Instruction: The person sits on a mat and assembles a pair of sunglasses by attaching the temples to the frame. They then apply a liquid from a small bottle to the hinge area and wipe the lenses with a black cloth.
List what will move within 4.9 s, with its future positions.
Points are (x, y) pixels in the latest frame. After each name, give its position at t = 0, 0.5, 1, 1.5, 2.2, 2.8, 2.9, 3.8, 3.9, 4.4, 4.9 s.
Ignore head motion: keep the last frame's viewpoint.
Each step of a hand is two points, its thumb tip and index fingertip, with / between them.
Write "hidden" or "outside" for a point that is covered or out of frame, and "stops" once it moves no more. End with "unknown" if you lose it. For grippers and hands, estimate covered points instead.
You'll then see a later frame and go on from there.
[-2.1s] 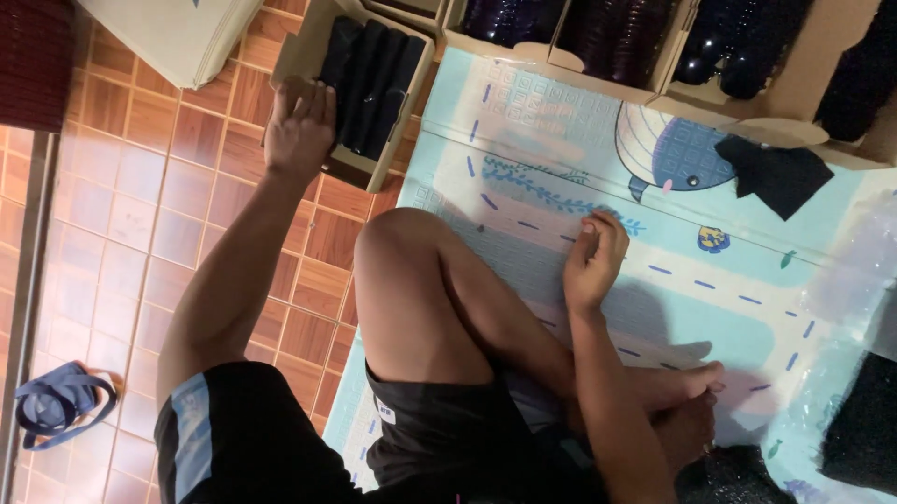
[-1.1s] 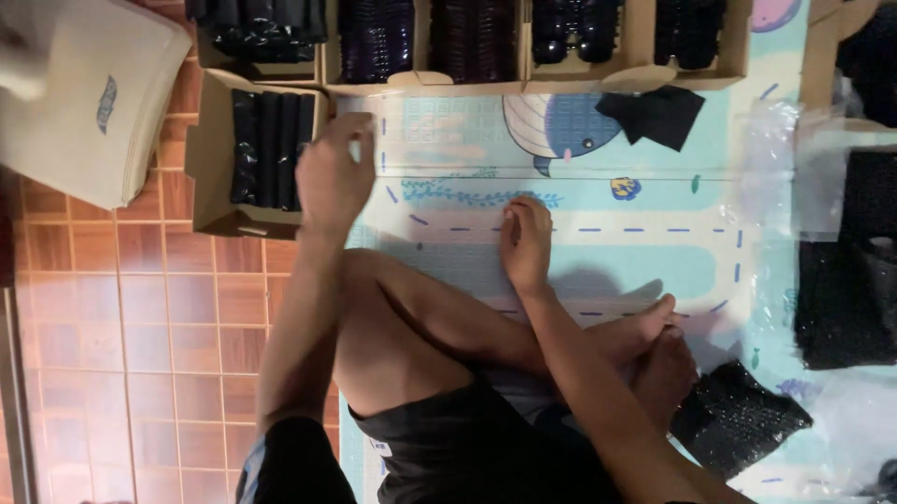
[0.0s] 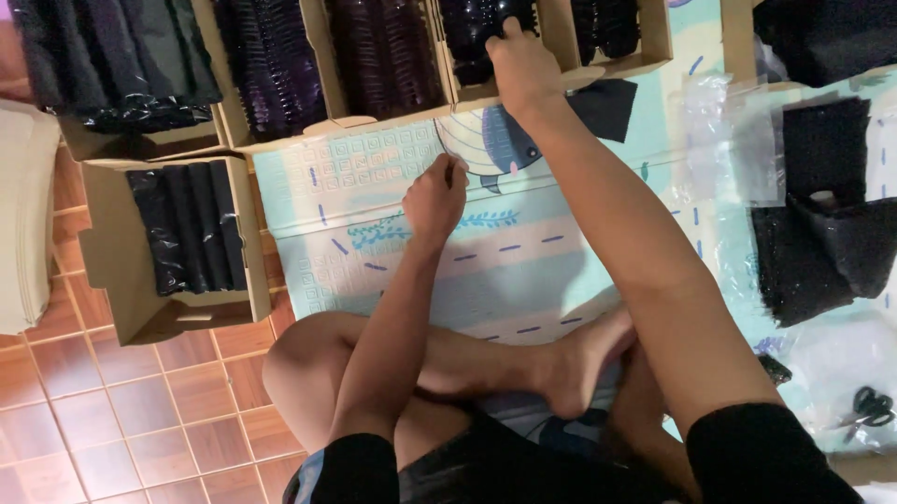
black sunglasses: hidden (515, 61) (557, 204) (617, 270) (637, 283) (614, 282) (612, 284) (633, 249) (634, 251) (623, 234) (620, 254)
left hand: (454, 167)/(462, 172) (457, 158)/(465, 165) (532, 224)/(525, 172) (572, 305)/(555, 254) (555, 346)/(574, 256) (533, 333)/(605, 257) (530, 344)/(600, 267) (574, 330)/(600, 244) (579, 338)/(605, 246) (539, 271)/(566, 212) (542, 317)/(577, 235)
right hand: (515, 76)/(496, 52) (501, 54)/(502, 56) (575, 235)/(566, 199) (647, 302)/(659, 240) (685, 321)/(667, 249) (677, 328)/(629, 255) (685, 321)/(639, 253) (667, 239)/(675, 222) (648, 238)/(678, 226) (744, 217)/(691, 190) (756, 249)/(699, 202)

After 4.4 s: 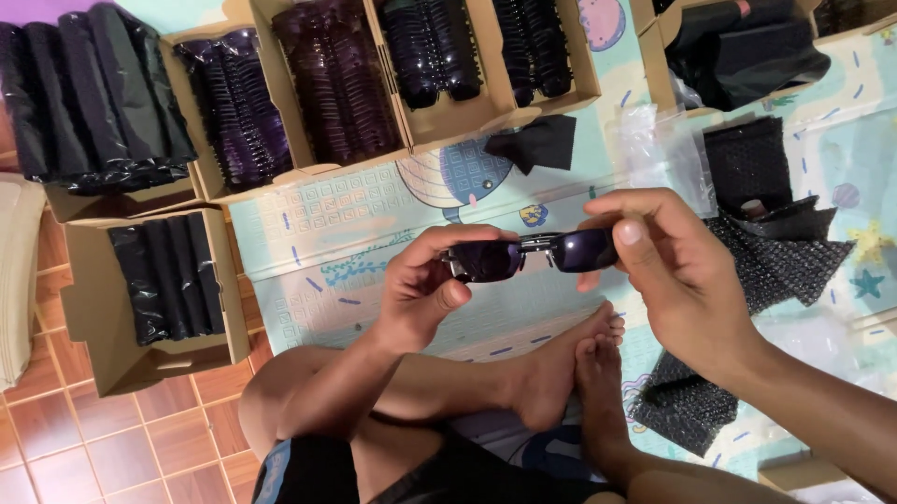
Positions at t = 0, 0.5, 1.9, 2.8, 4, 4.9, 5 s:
black sunglasses: (535, 252) (532, 269) (526, 246) (498, 266) (537, 281) (533, 245) (534, 244)
left hand: (464, 289)/(489, 237) (467, 328)/(494, 255) (465, 275)/(455, 226) (489, 277)/(445, 199) (528, 308)/(514, 249) (510, 264)/(513, 248) (504, 262)/(511, 246)
right hand: (627, 230)/(592, 210) (640, 256)/(598, 221) (612, 252)/(576, 233) (564, 322)/(542, 282) (558, 300)/(554, 282) (579, 255)/(558, 243) (573, 265)/(560, 245)

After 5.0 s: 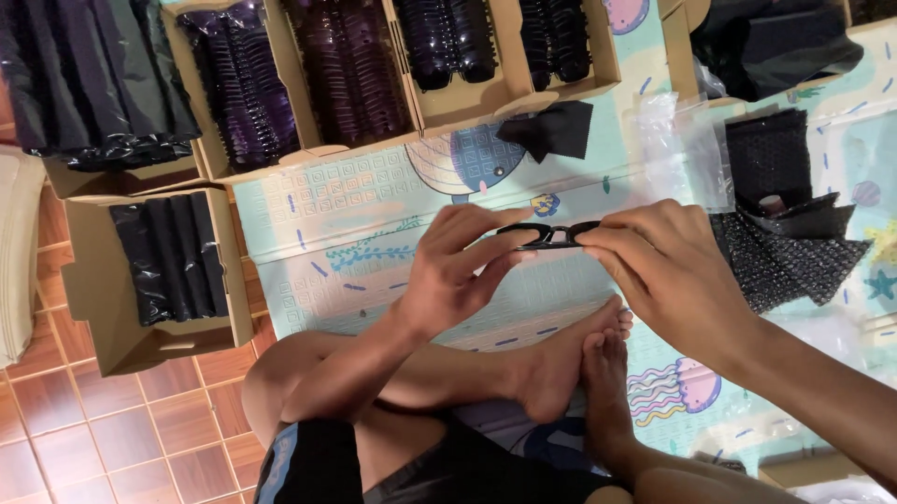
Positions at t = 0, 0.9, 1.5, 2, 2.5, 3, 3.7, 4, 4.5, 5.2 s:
black sunglasses: (554, 235) (556, 263) (538, 261) (564, 252) (580, 253) (569, 260) (555, 248) (553, 246) (533, 290) (526, 292)
left hand: (523, 252)/(531, 237) (523, 247)/(534, 257) (469, 233)/(487, 251) (520, 239)/(516, 186) (519, 244)/(542, 231) (523, 257)/(535, 245) (494, 236)/(512, 236) (503, 241)/(530, 232) (529, 282)/(560, 233) (527, 273)/(557, 231)
right hand: (593, 257)/(580, 237) (580, 276)/(581, 261) (573, 273)/(559, 259) (609, 249)/(598, 245) (618, 235)/(604, 237) (590, 259)/(583, 246) (636, 208)/(639, 208) (659, 200)/(653, 182) (588, 316)/(583, 299) (627, 264)/(622, 250)

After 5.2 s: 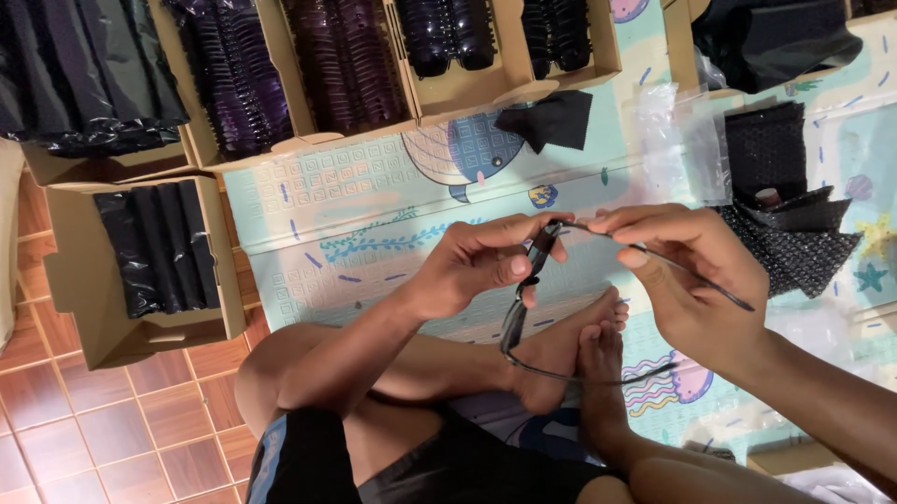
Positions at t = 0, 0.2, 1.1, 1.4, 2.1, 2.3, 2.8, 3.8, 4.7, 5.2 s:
black sunglasses: (527, 284) (534, 276) (525, 227) (519, 223) (513, 225) (525, 242) (521, 233) (535, 239) (515, 243) (541, 281)
left hand: (528, 265)/(559, 222) (527, 250)/(551, 208) (518, 222)/(513, 182) (509, 220)/(489, 178) (517, 237)/(490, 160) (528, 257)/(510, 176) (526, 244)/(496, 181) (522, 213)/(529, 198) (537, 276)/(546, 252) (533, 318)/(553, 288)
right hand: (631, 256)/(626, 241) (611, 246)/(601, 213) (585, 270)/(582, 251) (584, 266)/(592, 243) (591, 269)/(575, 251) (583, 285)/(582, 289) (575, 267)/(574, 272) (581, 284)/(559, 268) (576, 297)/(555, 287) (581, 333)/(552, 331)

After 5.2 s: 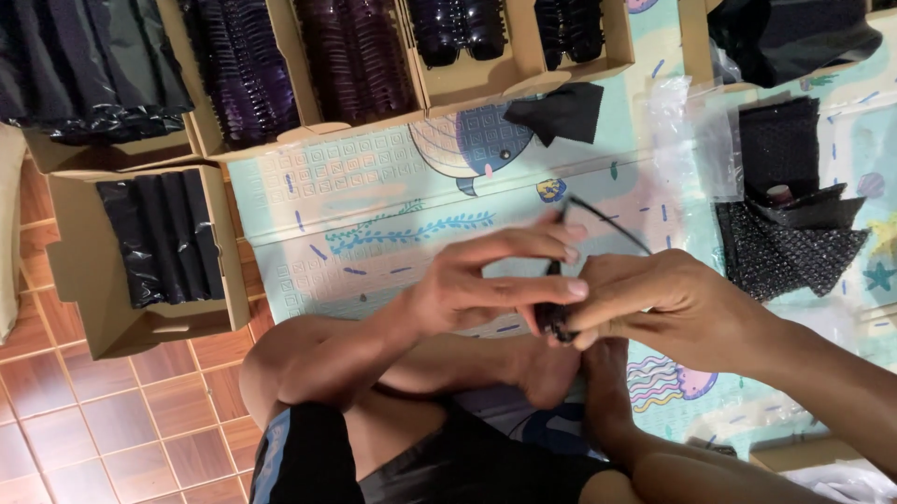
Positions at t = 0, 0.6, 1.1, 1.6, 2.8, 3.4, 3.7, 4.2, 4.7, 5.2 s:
black sunglasses: (556, 277) (556, 275) (544, 236) (578, 282) (537, 254) (524, 235) (540, 224) (575, 278) (576, 289) (576, 280)
left hand: (548, 315)/(570, 286) (561, 311)/(580, 288) (549, 252)/(565, 236) (557, 293)/(580, 268) (553, 290)/(569, 245) (536, 258)/(578, 249) (540, 237)/(582, 243) (517, 293)/(577, 259) (562, 311)/(581, 261) (560, 279)/(591, 259)
right hand: (597, 332)/(568, 329) (594, 325)/(579, 297) (599, 283)/(586, 271) (595, 303)/(590, 286) (596, 283)/(588, 278) (587, 292)/(573, 268) (586, 299)/(575, 290) (605, 300)/(585, 285) (599, 311)/(584, 298) (596, 310)/(581, 303)

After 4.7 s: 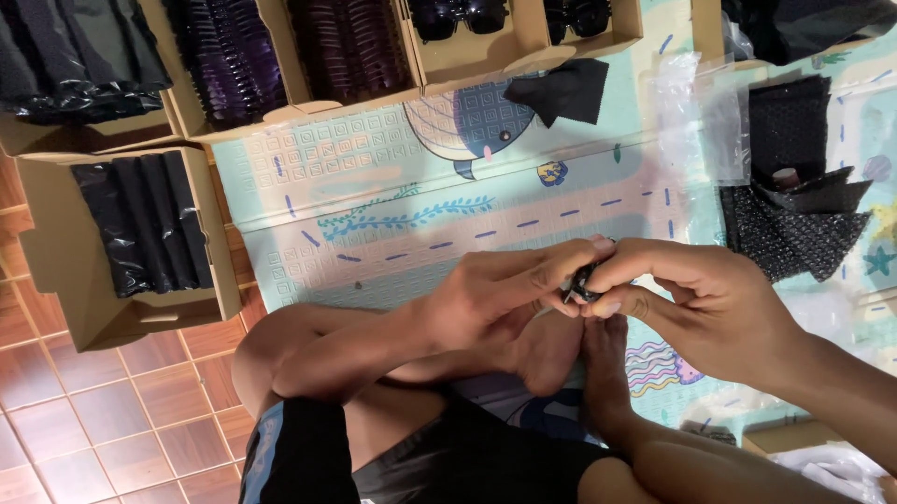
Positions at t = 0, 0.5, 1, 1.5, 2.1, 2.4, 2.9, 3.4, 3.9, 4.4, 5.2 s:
black sunglasses: (583, 280) (584, 271) (547, 233) (526, 214) (569, 171) (523, 213) (551, 204) (567, 202) (567, 204) (581, 232) (559, 213)
left hand: (567, 303)/(589, 251) (565, 269)/(601, 249) (526, 236)/(573, 229) (547, 224)/(578, 221) (563, 228)/(581, 238) (505, 195)/(520, 124) (550, 231)/(567, 194) (565, 253)/(579, 216) (560, 228)/(576, 210) (572, 263)/(579, 225) (521, 197)/(527, 178)
right hand: (607, 303)/(591, 289) (604, 302)/(588, 295) (587, 296)/(579, 285) (590, 276)/(576, 268) (608, 264)/(589, 247) (583, 296)/(563, 281) (631, 220)/(597, 196) (642, 204)/(611, 229) (642, 189)/(629, 206) (600, 216)/(597, 253) (574, 271)/(579, 196)

